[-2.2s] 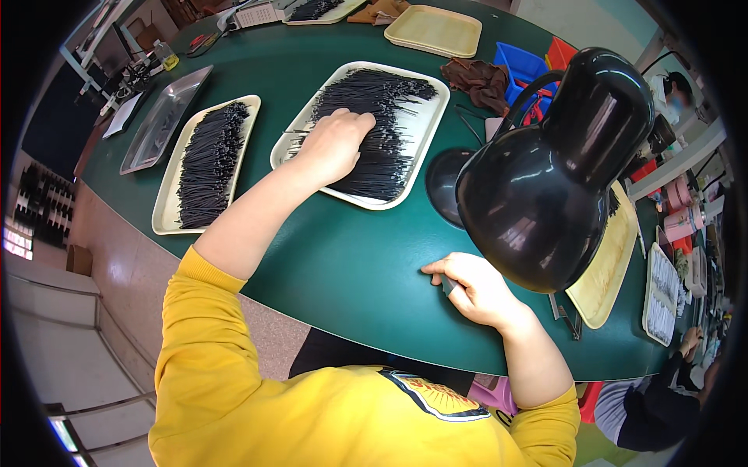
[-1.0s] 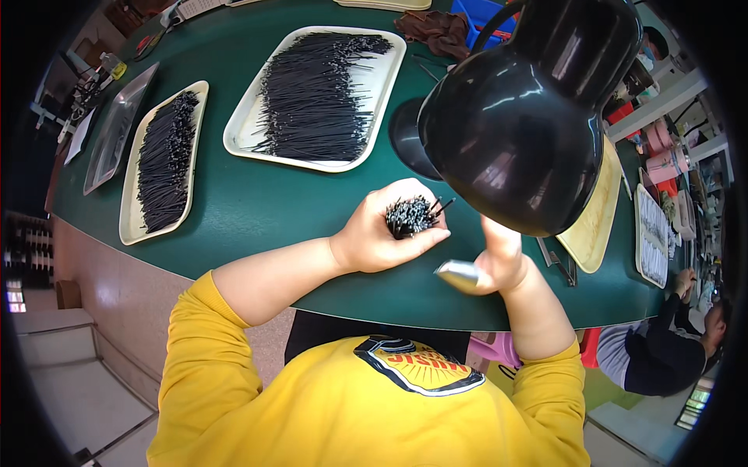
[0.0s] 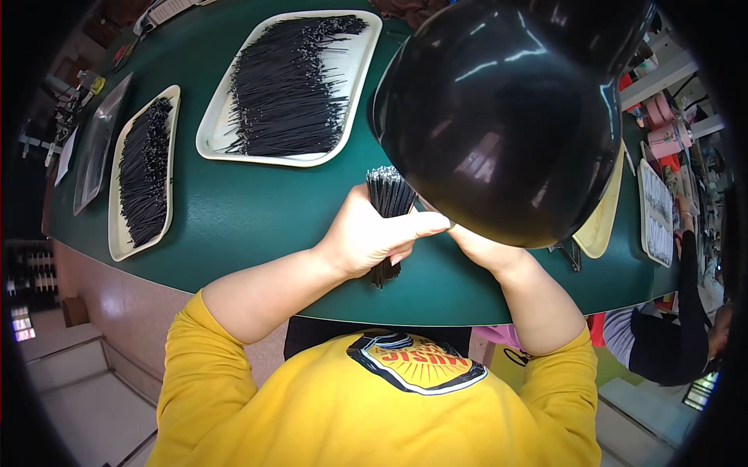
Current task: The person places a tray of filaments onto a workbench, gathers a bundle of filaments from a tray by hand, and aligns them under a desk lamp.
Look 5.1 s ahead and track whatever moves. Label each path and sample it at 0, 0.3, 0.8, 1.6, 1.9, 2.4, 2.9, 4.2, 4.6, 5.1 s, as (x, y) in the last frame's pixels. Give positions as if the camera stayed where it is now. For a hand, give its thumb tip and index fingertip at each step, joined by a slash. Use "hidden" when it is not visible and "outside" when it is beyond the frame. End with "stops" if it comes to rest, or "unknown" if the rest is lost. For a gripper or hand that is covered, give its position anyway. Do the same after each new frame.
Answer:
bundle of black filaments: (389, 216) (379, 212) (380, 217) (387, 231) (386, 240) (385, 240) (388, 252) (372, 220) (374, 223) (379, 224)
metal tweezers: (431, 232) (428, 211) hidden hidden hidden hidden hidden hidden hidden hidden
left hand: (436, 215)/(424, 226) (435, 225)/(435, 220) (430, 241)/(429, 218) (436, 234)/(435, 246) (423, 233)/(428, 237) (421, 238)/(422, 241) (426, 248)/(428, 251) (417, 220)/(407, 233) (417, 224)/(405, 240) (425, 230)/(411, 240)
right hand: (437, 213)/(430, 195) (429, 226)/(415, 205) (459, 205)/(455, 183) (456, 240)/(455, 201) (455, 241)/(460, 196) (459, 238)/(462, 189) (456, 234)/(457, 187) (465, 232)/(467, 197) (465, 233)/(468, 202) (462, 227)/(463, 203)

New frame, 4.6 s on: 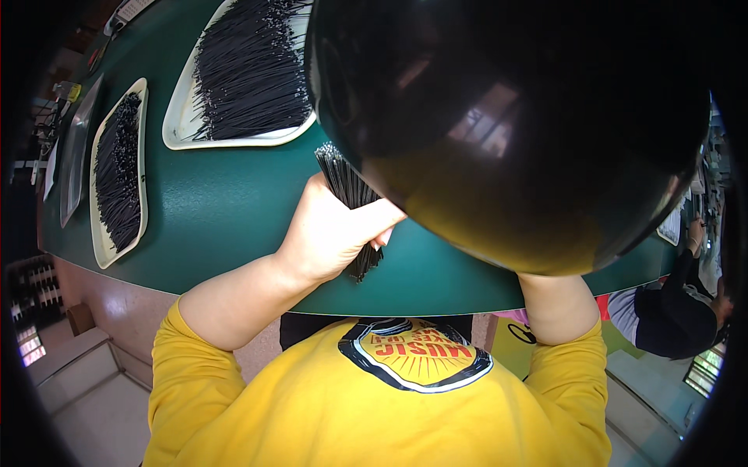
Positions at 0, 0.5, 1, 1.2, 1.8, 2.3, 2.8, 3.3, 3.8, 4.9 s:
bundle of black filaments: (355, 204) (362, 205) (369, 194) (367, 195) (362, 195) (366, 220) (367, 220) (366, 223) (375, 227) (364, 228)
metal tweezers: hidden hidden hidden hidden hidden hidden hidden hidden (434, 218) (454, 228)
left hand: (406, 203)/(393, 222) (416, 209)/(401, 222) (425, 207)/(412, 210) (425, 209)/(411, 212) (422, 210)/(400, 218) (417, 208)/(412, 225) (415, 220)/(411, 227) (408, 214)/(418, 222) (423, 230)/(429, 232) (405, 212)/(402, 229)
right hand: (464, 209)/(466, 174) (460, 203)/(461, 176) (455, 203)/(449, 186) (454, 206)/(449, 185) (455, 205)/(454, 181) (454, 193)/(447, 166) (446, 194)/(445, 162) (446, 190)/(446, 160) (428, 224)/(421, 194) (435, 225)/(435, 183)

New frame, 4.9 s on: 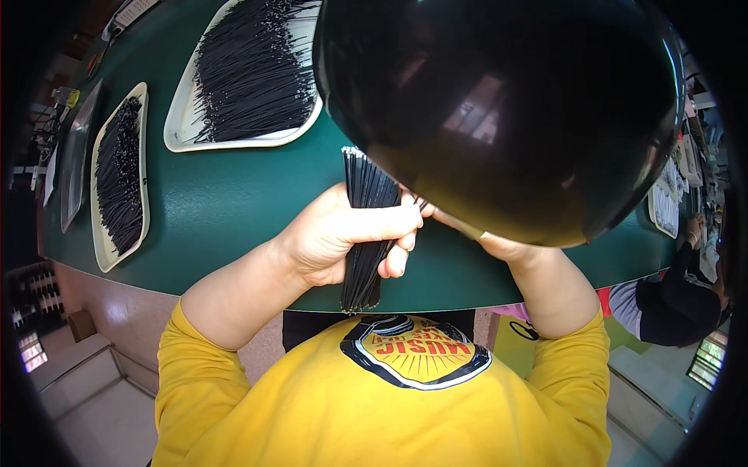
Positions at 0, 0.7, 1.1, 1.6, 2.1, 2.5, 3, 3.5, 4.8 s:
bundle of black filaments: (368, 224) (370, 223) (371, 225) (376, 227) (367, 222) (355, 206) (359, 205) (363, 217) (368, 221)
metal tweezers: (457, 224) hidden hidden (429, 212) hidden hidden hidden hidden hidden
left hand: (409, 207)/(406, 224) (415, 216)/(414, 224) (414, 217)/(421, 225) (424, 226)/(428, 232) (414, 211)/(412, 224) (409, 197)/(401, 213) (412, 199)/(407, 210) (404, 200)/(408, 207) (407, 209)/(412, 222)
right hand: (438, 221)/(438, 180) (459, 185)/(455, 167) (445, 211)/(431, 196) (435, 226)/(430, 193) (455, 189)/(455, 171) (446, 206)/(451, 170) (451, 198)/(452, 168) (441, 193)/(442, 165) (446, 201)/(443, 176)

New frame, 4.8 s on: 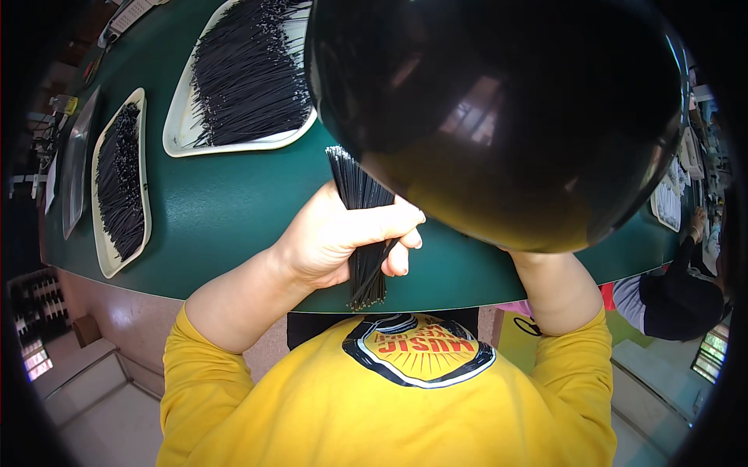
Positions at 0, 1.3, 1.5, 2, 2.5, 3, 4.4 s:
bundle of black filaments: (366, 222) (382, 262) (376, 239) (375, 236) (378, 248) (378, 234) (364, 196)
left hand: (404, 208)/(409, 221) (434, 220)/(445, 211) (412, 212)/(424, 200) (415, 207)/(419, 202) (415, 222)/(426, 216) (415, 213)/(428, 210) (421, 207)/(426, 215)
right hand: (444, 199)/(440, 174) (439, 209)/(434, 150) (443, 202)/(442, 141) (452, 185)/(466, 121) (464, 172)/(475, 120) (466, 173)/(473, 130) (442, 181)/(444, 148)

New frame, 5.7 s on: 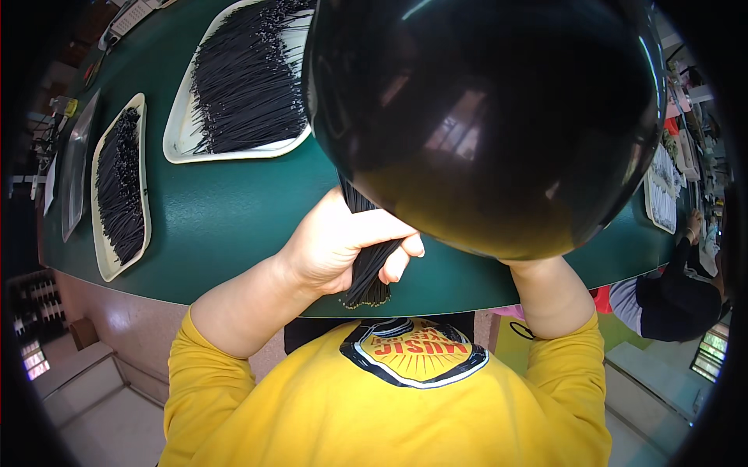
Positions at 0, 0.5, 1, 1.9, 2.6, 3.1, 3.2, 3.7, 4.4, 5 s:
bundle of black filaments: (368, 237) (354, 212) (356, 213) (352, 209) (342, 194) (360, 219) (360, 225) (363, 225) (364, 228) (364, 233)
left hand: (406, 219)/(417, 215) (402, 208)/(400, 210) (404, 212)/(401, 213) (400, 203)/(395, 212) (407, 188)/(405, 183) (407, 211)/(411, 213) (408, 215)/(411, 217) (412, 224)/(416, 220) (406, 219)/(415, 217) (407, 217)/(418, 215)
right hand: (456, 197)/(465, 133) (459, 198)/(459, 159) (449, 201)/(453, 161) (442, 208)/(449, 176) (442, 205)/(442, 173) (459, 188)/(477, 132) (456, 186)/(466, 127) (435, 212)/(439, 133) (435, 217)/(441, 168) (438, 226)/(438, 173)

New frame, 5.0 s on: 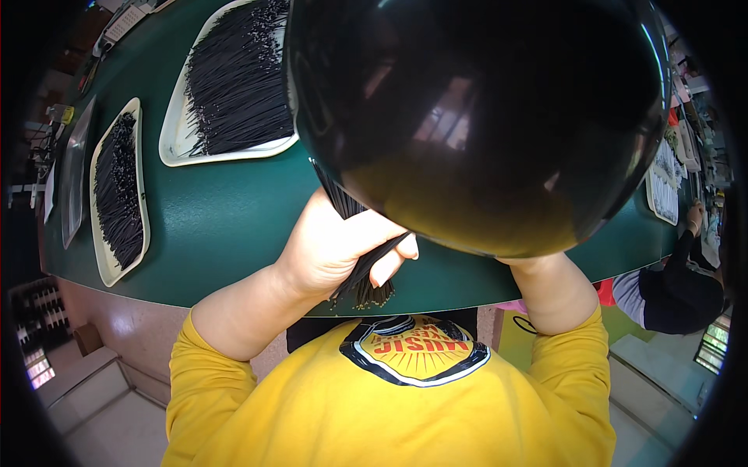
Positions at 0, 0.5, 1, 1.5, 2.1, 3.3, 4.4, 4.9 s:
bundle of black filaments: (360, 231) (360, 230) (359, 222) (364, 229) (366, 227) (363, 224) (367, 223) (366, 210)
left hand: (403, 214)/(415, 211) (408, 221)/(416, 223) (411, 219)/(414, 218) (403, 215)/(416, 220) (405, 211)/(414, 223) (397, 208)/(407, 220) (406, 216)/(419, 215) (420, 212)/(429, 210)
right hand: (435, 222)/(434, 168) (449, 211)/(454, 154) (503, 152)/(490, 112) (480, 162)/(467, 117) (467, 173)/(460, 123) (457, 184)/(466, 129) (456, 179)/(460, 133) (447, 199)/(428, 172)

